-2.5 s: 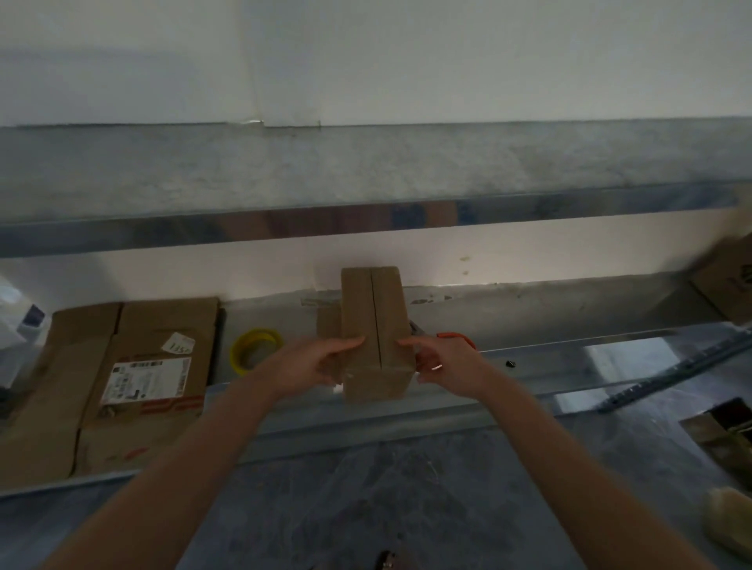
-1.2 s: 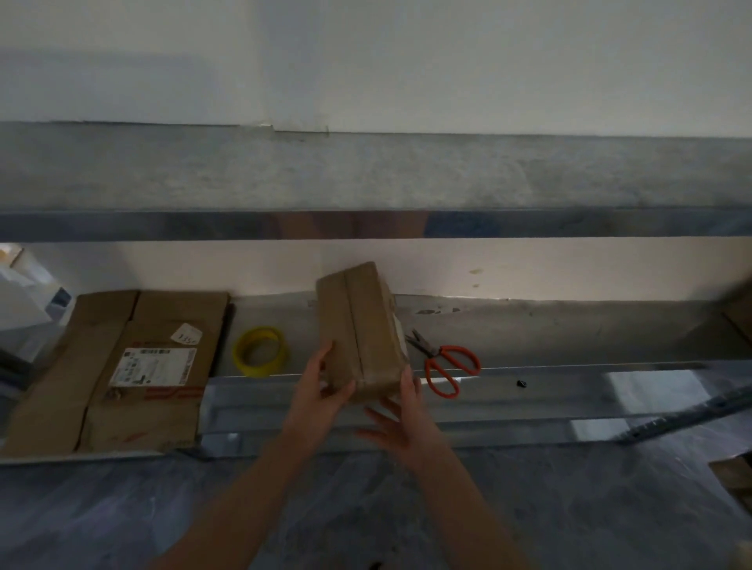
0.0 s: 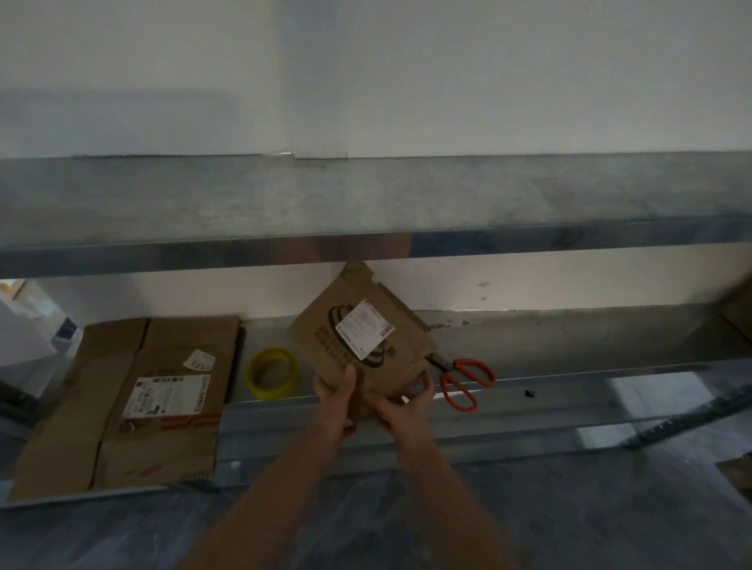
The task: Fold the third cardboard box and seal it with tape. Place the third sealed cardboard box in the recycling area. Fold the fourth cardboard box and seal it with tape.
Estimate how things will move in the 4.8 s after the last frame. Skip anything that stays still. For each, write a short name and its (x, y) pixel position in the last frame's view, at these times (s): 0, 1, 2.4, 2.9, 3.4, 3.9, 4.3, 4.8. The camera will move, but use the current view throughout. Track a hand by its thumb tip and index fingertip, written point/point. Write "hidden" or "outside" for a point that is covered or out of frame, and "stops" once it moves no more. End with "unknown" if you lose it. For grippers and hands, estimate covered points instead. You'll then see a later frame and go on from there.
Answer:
small cardboard box with black oval logo: (362, 338) (676, 387) (692, 344) (715, 312) stops
left hand: (353, 365)/(334, 364) (656, 422)/(653, 365) outside/(751, 337) (667, 406)/(624, 367) (307, 454)/(288, 403) (65, 425)/(49, 393) (105, 408)/(73, 376) (99, 399)/(65, 375)
right hand: (359, 396)/(413, 366) outside outside (705, 423)/(696, 382) (361, 436)/(357, 389) (179, 411)/(192, 374) (184, 411)/(223, 371) (183, 402)/(211, 362)

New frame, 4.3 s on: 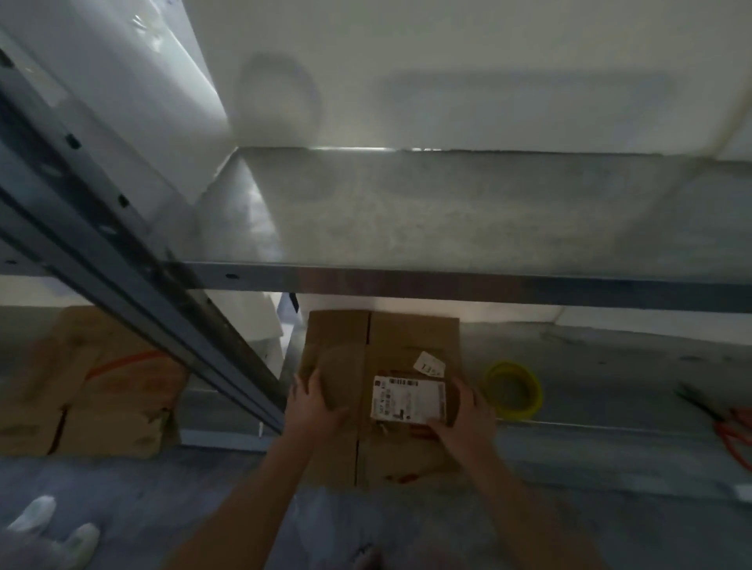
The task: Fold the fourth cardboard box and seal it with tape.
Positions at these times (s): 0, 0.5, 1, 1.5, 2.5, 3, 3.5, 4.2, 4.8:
cardboard box with shipping label and number sticker: (378, 397) (379, 394) (566, 392) outside outside outside outside outside outside
left hand: (351, 403)/(314, 364) (348, 394)/(308, 363) (571, 431)/(483, 344) outside/(703, 369) outside/(736, 340) outside outside outside/(711, 295) (716, 359)/(700, 293)
right hand: (426, 419)/(454, 380) (434, 412)/(453, 371) (639, 421)/(676, 360) outside outside outside outside outside outside

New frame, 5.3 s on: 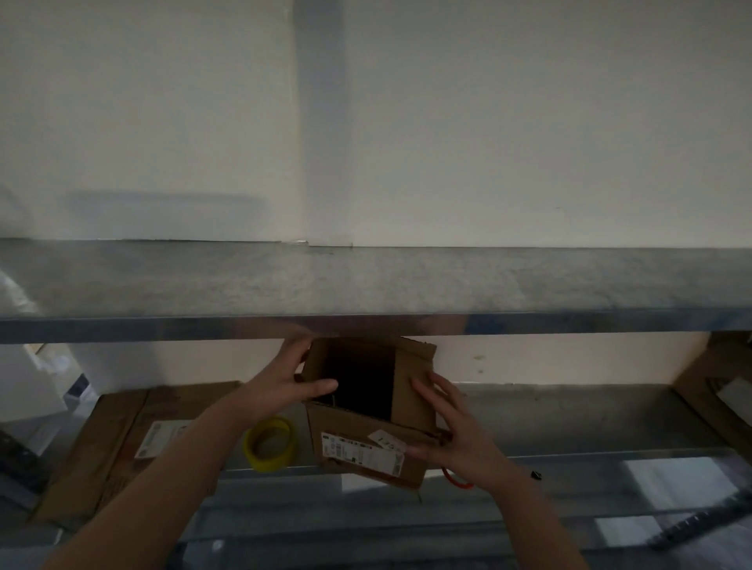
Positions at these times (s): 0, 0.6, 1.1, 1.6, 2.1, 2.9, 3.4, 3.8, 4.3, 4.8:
cardboard box with shipping label and number sticker: (370, 414) (371, 412) (407, 412) (392, 427) (422, 429) (419, 420) stops
left hand: (339, 384)/(336, 338) (339, 442)/(339, 375) (378, 424)/(378, 383) (362, 453)/(355, 403) (395, 427)/(391, 397) (394, 407)/(389, 378) (399, 409)/(389, 378) (370, 394)/(362, 356) (257, 462)/(263, 428) (250, 483)/(263, 462)
right hand: (405, 449)/(414, 380) (402, 428)/(411, 375) (437, 412)/(445, 367) (417, 441)/(425, 396) (455, 414)/(458, 389) (454, 403)/(447, 373) (454, 405)/(449, 373) (408, 411)/(405, 371) (300, 465)/(317, 425) (295, 476)/(301, 477)

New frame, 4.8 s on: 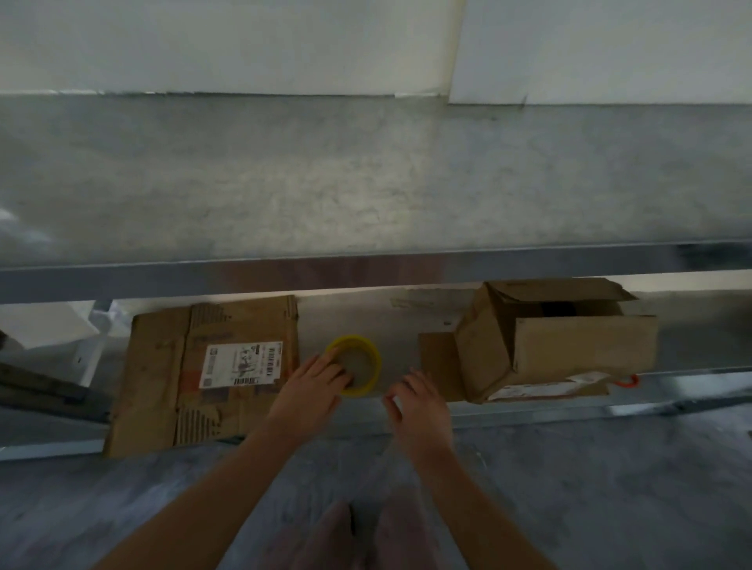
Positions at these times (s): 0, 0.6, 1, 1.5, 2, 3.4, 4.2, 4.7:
cardboard box with shipping label and number sticker: (550, 343) (550, 343) (550, 343) (550, 343) (550, 344) (531, 341) (529, 341) (536, 343)
yellow tape roll: (351, 365) (372, 403) (522, 419) (578, 306) (557, 324) (563, 304) (601, 303) (598, 301)
left hand: (336, 410)/(346, 388) (386, 425)/(382, 382) (588, 421)/(546, 367) (615, 322)/(615, 276) (584, 327)/(588, 290) (592, 303)/(592, 271) (634, 301)/(637, 266) (636, 304)/(634, 263)
right hand: (386, 402)/(393, 404) (423, 394)/(426, 395) (619, 374)/(638, 391) (695, 306)/(710, 321) (619, 317)/(626, 329) (630, 314)/(642, 317) (598, 324)/(590, 319) (618, 335)/(615, 297)

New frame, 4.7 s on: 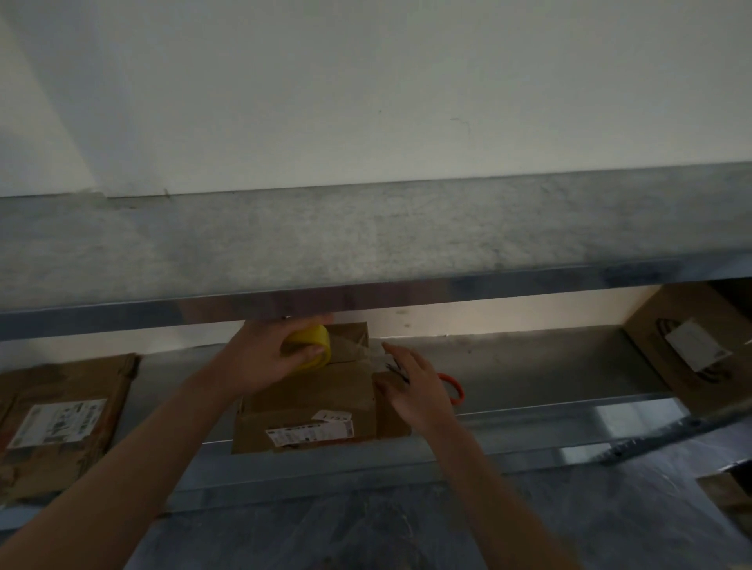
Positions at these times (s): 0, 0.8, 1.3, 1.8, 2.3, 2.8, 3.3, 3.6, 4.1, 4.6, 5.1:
cardboard box with shipping label and number sticker: (315, 388) (308, 386) (305, 385) (301, 385) (305, 382) (307, 380) (310, 381) (309, 380) (301, 381) stops
yellow tape roll: (305, 346) (295, 347) (252, 351) (226, 369) (182, 375) (196, 385) (203, 391) (192, 401) (188, 392) (206, 402) (185, 406)
red-handled scissors: (444, 387) (444, 387) (444, 387) (444, 387) (444, 387) (444, 387) (444, 387) (444, 387) (444, 387) (422, 386) (421, 398)
left hand: (322, 347)/(333, 311) (310, 356)/(315, 321) (268, 353)/(268, 321) (244, 364)/(247, 333) (201, 374)/(206, 347) (209, 383)/(209, 355) (216, 402)/(221, 380) (210, 401)/(200, 378) (199, 403)/(199, 378) (218, 415)/(217, 389) (203, 409)/(195, 381)
right hand: (377, 376)/(384, 341) (331, 386)/(359, 330) (333, 392)/(353, 335) (332, 392)/(350, 335) (328, 390)/(351, 336) (325, 392)/(342, 338) (334, 391)/(345, 337) (335, 390)/(346, 338) (328, 387)/(352, 334) (420, 402)/(431, 375) (428, 406)/(436, 397)

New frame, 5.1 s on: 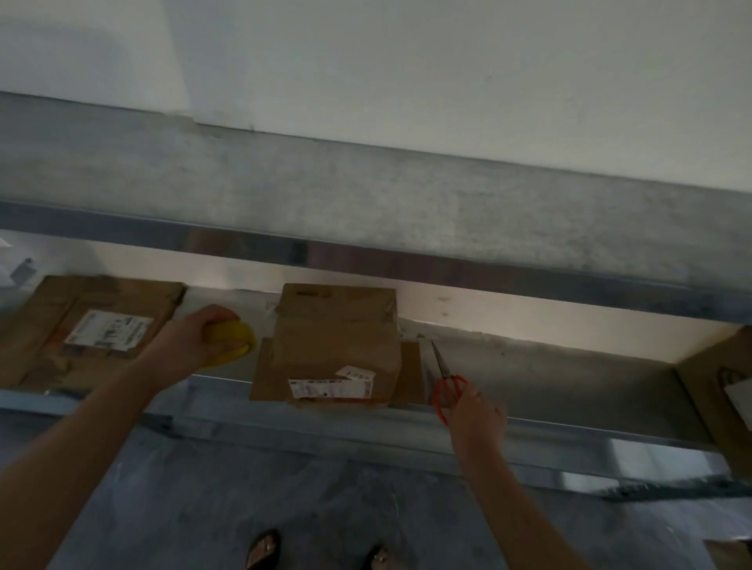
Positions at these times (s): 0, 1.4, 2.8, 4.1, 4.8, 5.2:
yellow tape roll: (228, 341) (215, 332) (228, 331) (212, 325) (194, 335) (167, 319)
red-handled scissors: (447, 388) (258, 383) (423, 447) (418, 383) stops
left hand: (243, 347)/(240, 320) (234, 310)/(235, 311) (241, 314)/(243, 314) (234, 304)/(231, 305) (209, 319)/(206, 320) (185, 325)/(182, 322)
right hand: (452, 397)/(461, 390) (253, 381)/(268, 393) (413, 472)/(443, 459) (264, 322)/(297, 291) (276, 316)/(286, 301) (260, 315)/(289, 288)

